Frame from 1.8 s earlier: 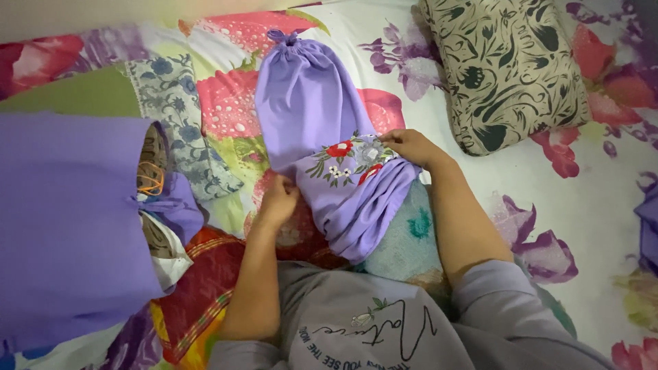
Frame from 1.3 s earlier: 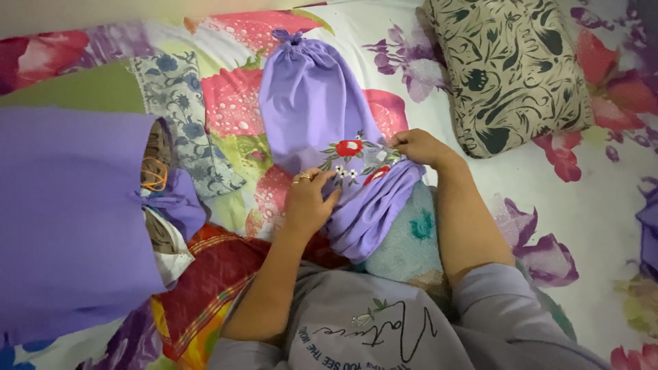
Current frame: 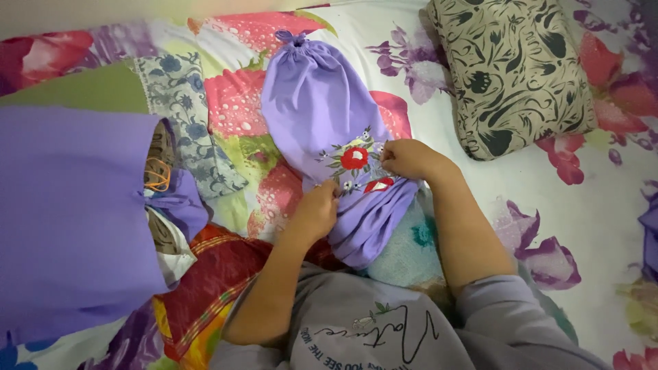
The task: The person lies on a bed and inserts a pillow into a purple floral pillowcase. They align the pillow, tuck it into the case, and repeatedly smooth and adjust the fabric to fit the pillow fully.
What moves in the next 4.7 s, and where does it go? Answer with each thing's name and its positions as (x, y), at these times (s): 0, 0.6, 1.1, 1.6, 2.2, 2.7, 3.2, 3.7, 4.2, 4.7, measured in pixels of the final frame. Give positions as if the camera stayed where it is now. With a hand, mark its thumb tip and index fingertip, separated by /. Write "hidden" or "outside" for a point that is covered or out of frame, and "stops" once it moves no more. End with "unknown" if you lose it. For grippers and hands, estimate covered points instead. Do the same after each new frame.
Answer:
left hand: (335, 202)/(336, 195) (330, 193)/(328, 189) (314, 200)/(312, 199) (309, 213)/(306, 212) (305, 204)/(304, 195) (308, 219)/(308, 215) (344, 199)/(335, 191) (360, 211)/(354, 214) (366, 202)/(354, 198) (358, 208)/(352, 211)
right hand: (383, 166)/(386, 163) (359, 173)/(353, 170) (361, 163)/(356, 156) (385, 148)/(389, 149) (399, 158)/(403, 161) (385, 147)/(387, 156) (426, 172)/(420, 171) (369, 156)/(371, 145) (354, 166)/(351, 156) (343, 179)/(345, 156)

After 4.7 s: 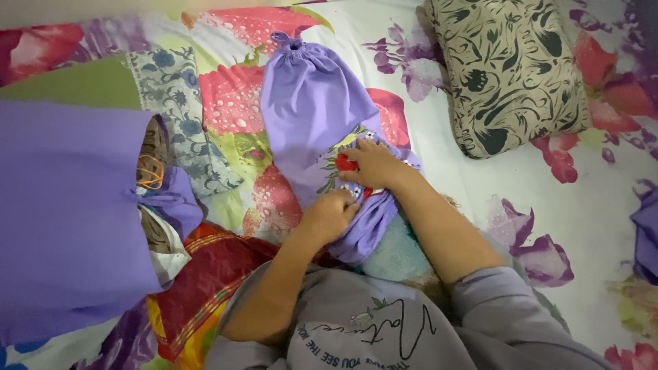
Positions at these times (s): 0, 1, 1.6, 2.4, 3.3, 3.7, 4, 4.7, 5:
purple embroidered drawstring pillowcase: (333, 152) (334, 156) (330, 148) (333, 120) (329, 146) (321, 168) (309, 175) (306, 178) (302, 193)
teal floral bolster pillow: (397, 245) (399, 241) (400, 234) (406, 176) (396, 220) (397, 247) (389, 248) (380, 256) (386, 271)
left hand: (355, 205)/(348, 208) (309, 229)/(308, 223) (319, 202)/(311, 202) (346, 168)/(338, 170) (338, 198)/(328, 203) (320, 212)/(310, 226) (315, 211)/(290, 210) (257, 174)/(238, 182) (227, 163)/(266, 166)
right hand: (339, 176)/(342, 152) (362, 155)/(361, 153) (340, 167)/(336, 149) (348, 129)/(342, 120) (348, 141)/(377, 142) (336, 156)/(365, 155) (320, 144)/(335, 151) (293, 144)/(308, 137) (277, 165)/(293, 166)

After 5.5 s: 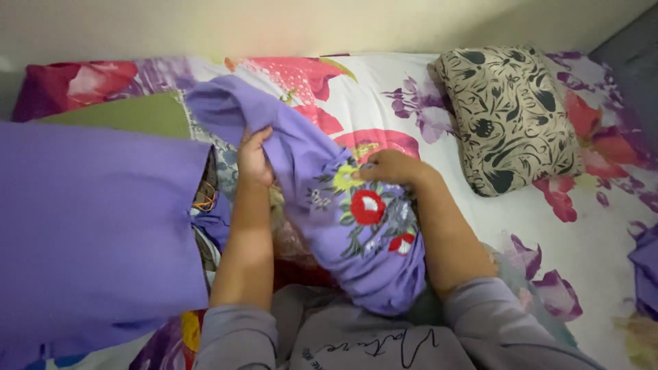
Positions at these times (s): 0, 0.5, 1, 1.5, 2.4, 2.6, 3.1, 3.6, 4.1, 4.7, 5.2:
purple embroidered drawstring pillowcase: (334, 200) (334, 209) (332, 209) (361, 190) (355, 196) (354, 197) (355, 200) stops
teal floral bolster pillow: (428, 300) (406, 265) (406, 269) (423, 255) (418, 265) (417, 265) (419, 265) stops
left hand: (271, 129)/(263, 114) (332, 225)/(314, 224) (348, 248)/(326, 247) (362, 232)/(356, 223) (376, 245)/(370, 246) (374, 233)/(363, 240) (349, 226)/(339, 235) (355, 239)/(352, 248) (365, 213)/(347, 209) (366, 220)/(326, 198) (397, 233)/(394, 235)
right hand: (354, 178)/(365, 176) (362, 177)/(374, 184) (346, 192)/(356, 180) (395, 171)/(399, 159) (375, 173)/(380, 168) (375, 174)/(383, 170) (383, 171)/(398, 179) (390, 168)/(397, 175) (395, 165)/(400, 163) (366, 185)/(370, 173) (385, 169)/(394, 172)

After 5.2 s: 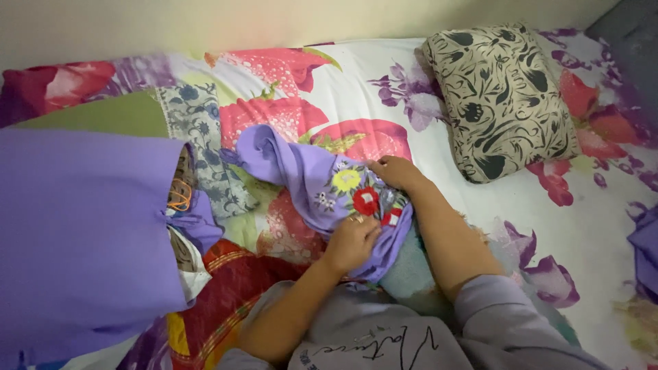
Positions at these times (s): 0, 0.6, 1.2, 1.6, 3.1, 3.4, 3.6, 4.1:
purple embroidered drawstring pillowcase: (342, 195) (343, 195) (346, 195) (347, 195) (353, 196) (356, 194) (351, 196) (349, 200)
left hand: (379, 227)/(377, 230) (354, 215)/(354, 202) (335, 214)/(327, 230) (346, 216)/(334, 226) (368, 232)/(342, 216) (358, 227)/(314, 205) (371, 225)/(349, 203) (380, 234)/(377, 228)
right hand: (367, 162)/(379, 165) (366, 165)/(377, 168) (394, 159)/(399, 157) (391, 164)/(392, 168) (390, 158)/(398, 168) (403, 163)/(408, 172) (394, 161)/(399, 152) (363, 180)/(367, 164)

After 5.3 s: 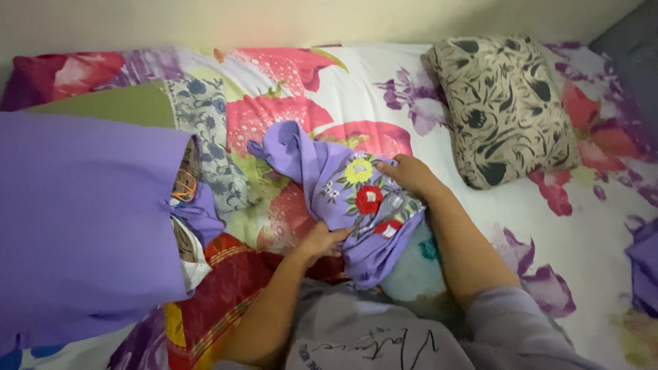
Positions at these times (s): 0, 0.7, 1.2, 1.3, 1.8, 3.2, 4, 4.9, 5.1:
purple embroidered drawstring pillowcase: (351, 197) (346, 180) (341, 180) (342, 180) (345, 173) (328, 192) (334, 156) (330, 174) (329, 173)
teal floral bolster pillow: (415, 259) (393, 235) (394, 229) (397, 225) (399, 222) (383, 265) (369, 232) (375, 252) (372, 250)
left hand: (355, 227)/(343, 223) (344, 223)/(352, 190) (348, 201)/(322, 195) (352, 207)/(322, 199) (339, 197)/(346, 208) (311, 185)/(322, 180) (313, 193)/(303, 185) (335, 236)/(325, 241) (340, 221)/(329, 213)
right hand: (378, 166)/(392, 167) (332, 158)/(334, 134) (338, 148)/(340, 139) (342, 145)/(345, 133) (349, 160)/(370, 160) (359, 153)/(367, 150) (374, 144)/(389, 132) (362, 172)/(367, 170) (362, 179)/(362, 175)

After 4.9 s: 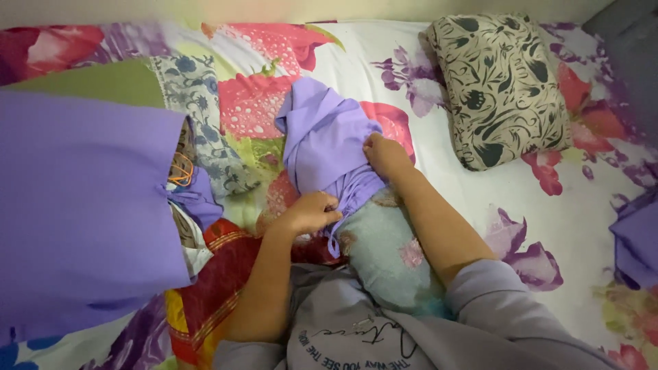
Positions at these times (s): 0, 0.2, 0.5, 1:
left hand: (339, 213)/(328, 218) (344, 198)/(331, 190) (349, 197)/(343, 195) (323, 185)/(313, 179)
right hand: (363, 149)/(367, 147) (363, 156)/(363, 152) (336, 161)/(336, 145) (347, 144)/(361, 136)

